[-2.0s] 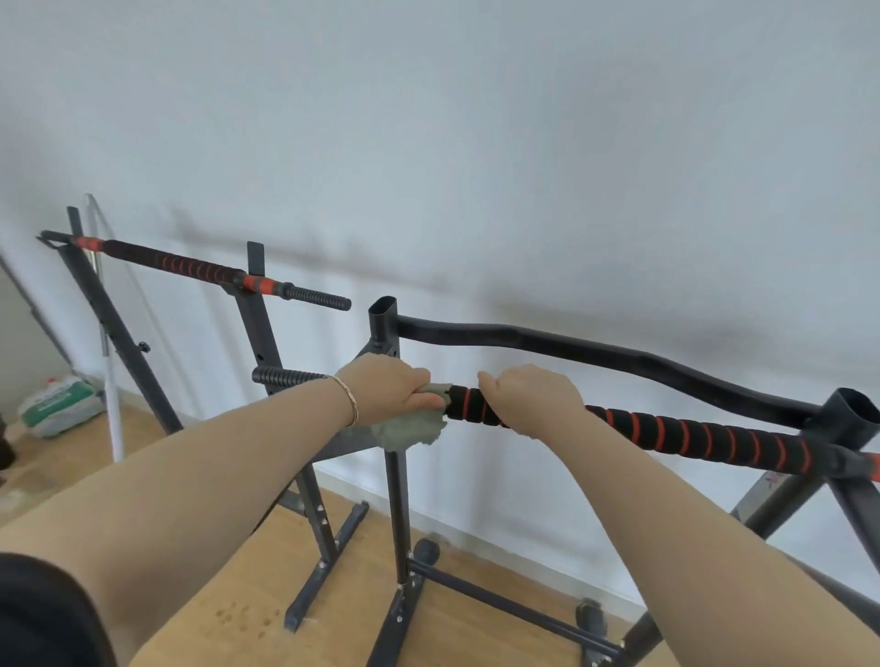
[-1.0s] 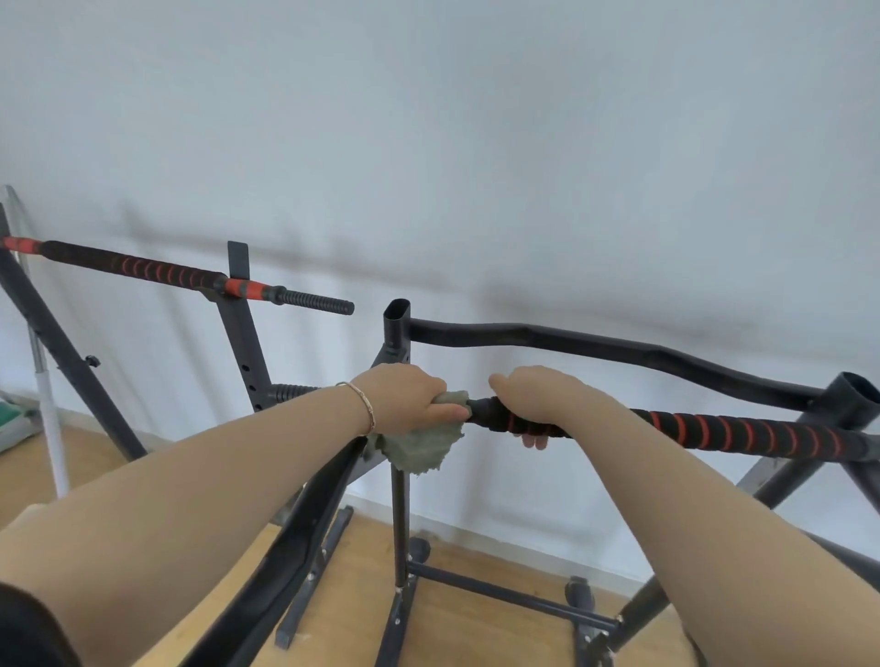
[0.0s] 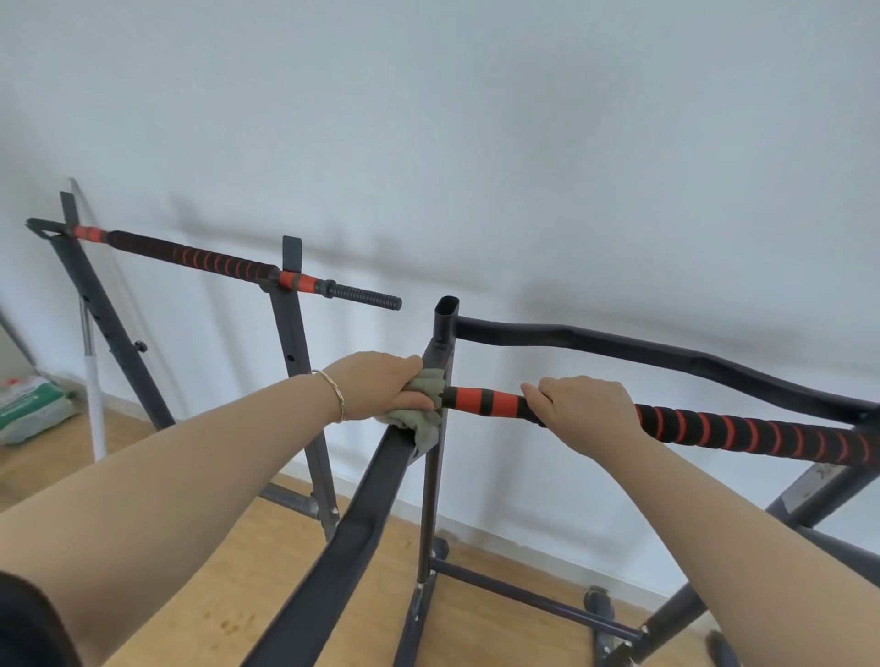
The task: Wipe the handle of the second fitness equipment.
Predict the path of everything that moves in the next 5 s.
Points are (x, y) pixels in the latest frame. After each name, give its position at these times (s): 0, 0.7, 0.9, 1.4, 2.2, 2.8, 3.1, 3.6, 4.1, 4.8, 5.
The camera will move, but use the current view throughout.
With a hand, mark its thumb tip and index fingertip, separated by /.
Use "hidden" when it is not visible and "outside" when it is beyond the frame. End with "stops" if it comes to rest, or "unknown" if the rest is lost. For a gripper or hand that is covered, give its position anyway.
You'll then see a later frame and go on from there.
gray-green cleaning cloth: (417, 413) (401, 413) (398, 412) (383, 410) (362, 353) (487, 369) (522, 406) (466, 391) (522, 410) (555, 411) (538, 398)
left hand: (435, 403)/(407, 387) (416, 389)/(380, 386) (422, 387)/(374, 390) (400, 378)/(364, 379) (341, 313)/(336, 338) (444, 342)/(426, 331) (476, 367)/(474, 332) (420, 368)/(427, 364) (418, 364)/(421, 363) (433, 357)/(436, 353) (479, 377)/(487, 376)
right hand: (532, 386)/(556, 407) (448, 383)/(480, 397) (445, 395)/(476, 387) (453, 392)/(475, 387) (368, 363)/(384, 367) (530, 347)/(533, 340) (582, 359)/(590, 343) (465, 403)/(503, 388) (492, 366)/(502, 397) (550, 407)/(557, 399) (533, 409)/(549, 384)

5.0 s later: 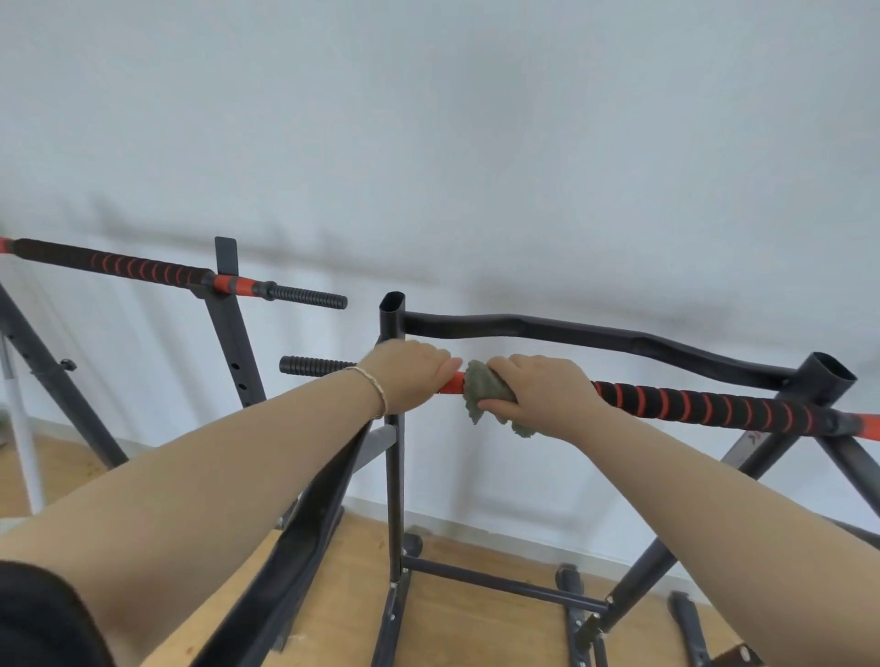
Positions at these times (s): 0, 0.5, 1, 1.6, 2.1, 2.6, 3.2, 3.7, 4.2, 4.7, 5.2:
gray-green cleaning cloth: (487, 389) (512, 399) (528, 385) (550, 409) (561, 398) (554, 380) (585, 386) (591, 412) (625, 404) (631, 429) (658, 406)
left hand: (427, 372)/(435, 371) (422, 371)/(434, 370) (449, 367)/(453, 367) (452, 381)/(457, 370) (495, 373)/(502, 367) (496, 372)/(496, 375) (501, 376)/(506, 366) (526, 374)/(539, 366) (523, 372)/(537, 371) (543, 375)/(556, 370) (551, 353)/(560, 351)
right hand: (481, 400)/(497, 375) (492, 354)/(501, 383) (523, 402)/(536, 386) (524, 361)/(534, 381) (566, 379)/(579, 389) (568, 378)/(567, 383) (600, 386)/(602, 378) (597, 403)/(593, 382) (629, 384)/(621, 358) (617, 400)/(626, 396) (688, 391)/(684, 369)

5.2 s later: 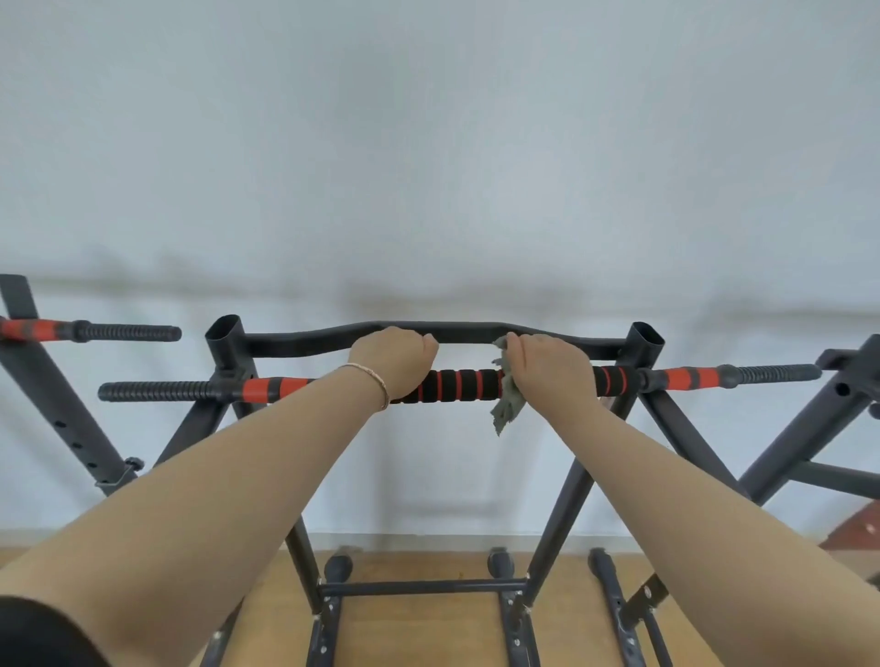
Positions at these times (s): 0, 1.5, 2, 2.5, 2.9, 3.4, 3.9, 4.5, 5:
gray-green cleaning cloth: (507, 393) (481, 406) (481, 369) (505, 369) (481, 365) (549, 400) (531, 400) (481, 395) (490, 396)
left hand: (401, 357)/(411, 353) (394, 382)/(390, 377) (393, 390)/(393, 377) (440, 362)/(430, 367) (468, 356)/(467, 364) (465, 356)/(458, 351) (431, 382)/(441, 366) (379, 381)/(390, 371) (384, 387)/(383, 383)
right hand: (532, 375)/(525, 355) (456, 357)/(473, 373) (481, 323)/(481, 345) (504, 339)/(497, 329) (511, 357)/(482, 339) (525, 370)/(545, 378) (525, 359)/(543, 373) (460, 355)/(461, 343) (472, 353)/(487, 365)

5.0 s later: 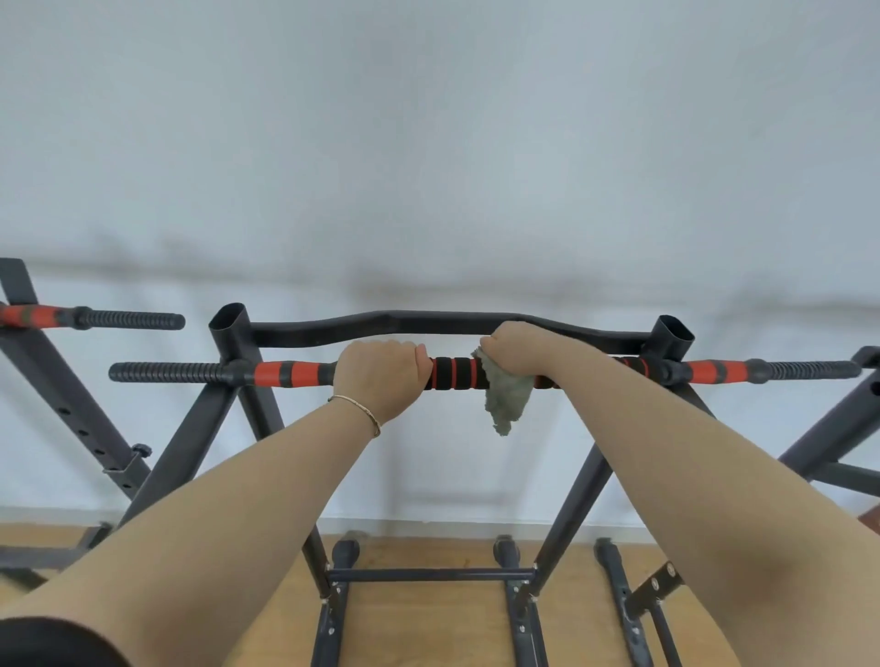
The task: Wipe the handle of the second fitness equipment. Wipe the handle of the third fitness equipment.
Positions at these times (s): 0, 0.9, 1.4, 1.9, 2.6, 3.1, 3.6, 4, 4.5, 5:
gray-green cleaning cloth: (506, 392) (483, 335) (394, 337) (143, 431) hidden hidden outside outside outside outside
left hand: (395, 381)/(394, 378) (485, 370)/(460, 385) (335, 339)/(334, 356) outside unknown
right hand: (488, 346)/(503, 360) (486, 308)/(469, 310) (439, 320)/(436, 315) (233, 357)/(231, 369) unknown

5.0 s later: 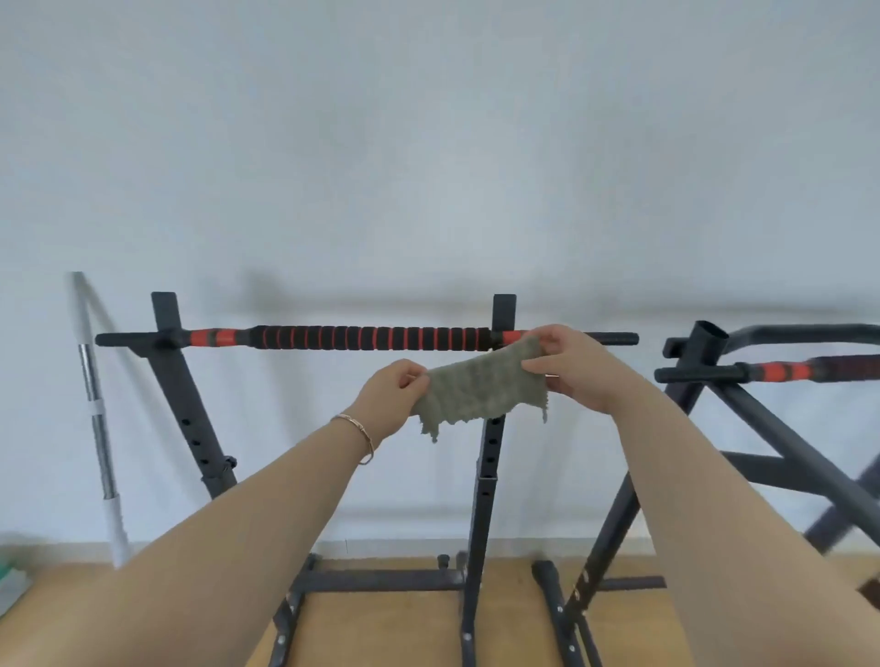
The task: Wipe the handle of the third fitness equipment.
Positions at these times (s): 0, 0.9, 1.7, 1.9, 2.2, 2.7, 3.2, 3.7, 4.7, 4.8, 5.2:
gray-green cleaning cloth: (481, 386) (597, 341) (588, 357) (592, 353) (588, 361) (596, 366) (583, 359) (604, 359) (593, 351) (585, 349) (578, 352)
left hand: (427, 378)/(431, 381) (565, 379)/(565, 384) (567, 336)/(557, 329) (565, 338)/(556, 333) (562, 336)/(549, 342) (559, 341)/(550, 341) (553, 337)/(548, 345) (556, 336)/(550, 343) (556, 336)/(552, 343) (557, 336)/(551, 343) (549, 335)/(550, 328)
right hand: (529, 365)/(524, 345) (604, 301)/(596, 298) (613, 329)/(597, 333) (620, 312)/(603, 311) (580, 344)/(577, 334) (579, 358)/(581, 361) (577, 351)/(588, 345) (591, 349)/(593, 352) (582, 332)/(598, 346) (575, 339)/(584, 347) (567, 325)/(578, 342)

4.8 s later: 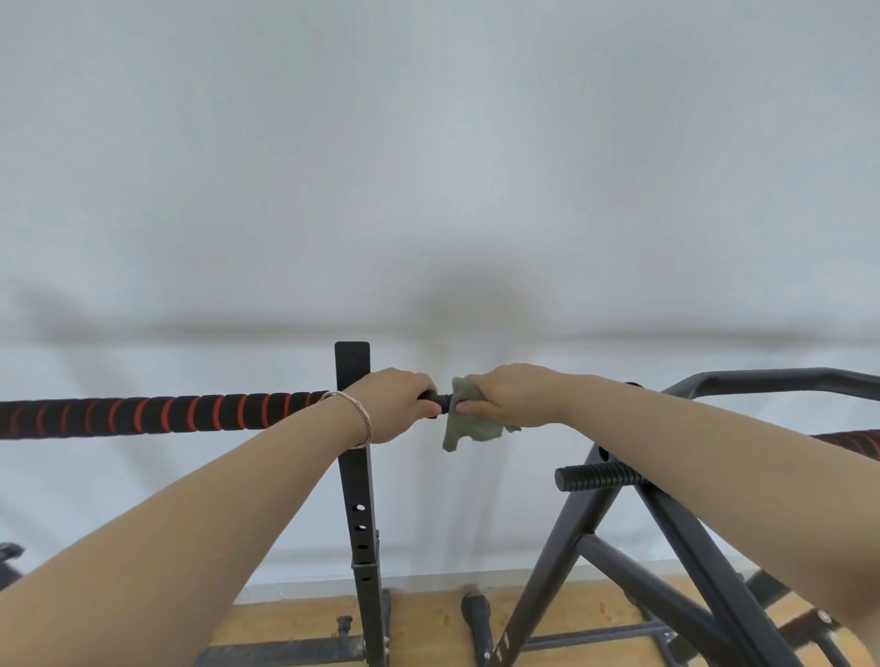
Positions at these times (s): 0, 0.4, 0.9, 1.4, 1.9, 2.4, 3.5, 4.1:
gray-green cleaning cloth: (472, 419) (464, 421) (464, 434) (464, 386) (452, 381) (398, 387) (420, 437) (381, 392)
left hand: (434, 399)/(429, 405) (420, 399)/(427, 385) (410, 394)/(423, 385) (435, 389)/(423, 389) (412, 357)/(411, 352) (361, 305)/(360, 298) (413, 391)/(410, 383) (396, 382)/(372, 374)
right hand: (458, 404)/(472, 414) (450, 382)/(466, 403) (445, 410)/(467, 412) (448, 355)/(479, 369) (457, 348)/(448, 345) (419, 403)/(435, 412) (447, 411)/(469, 424) (432, 366)/(447, 345)

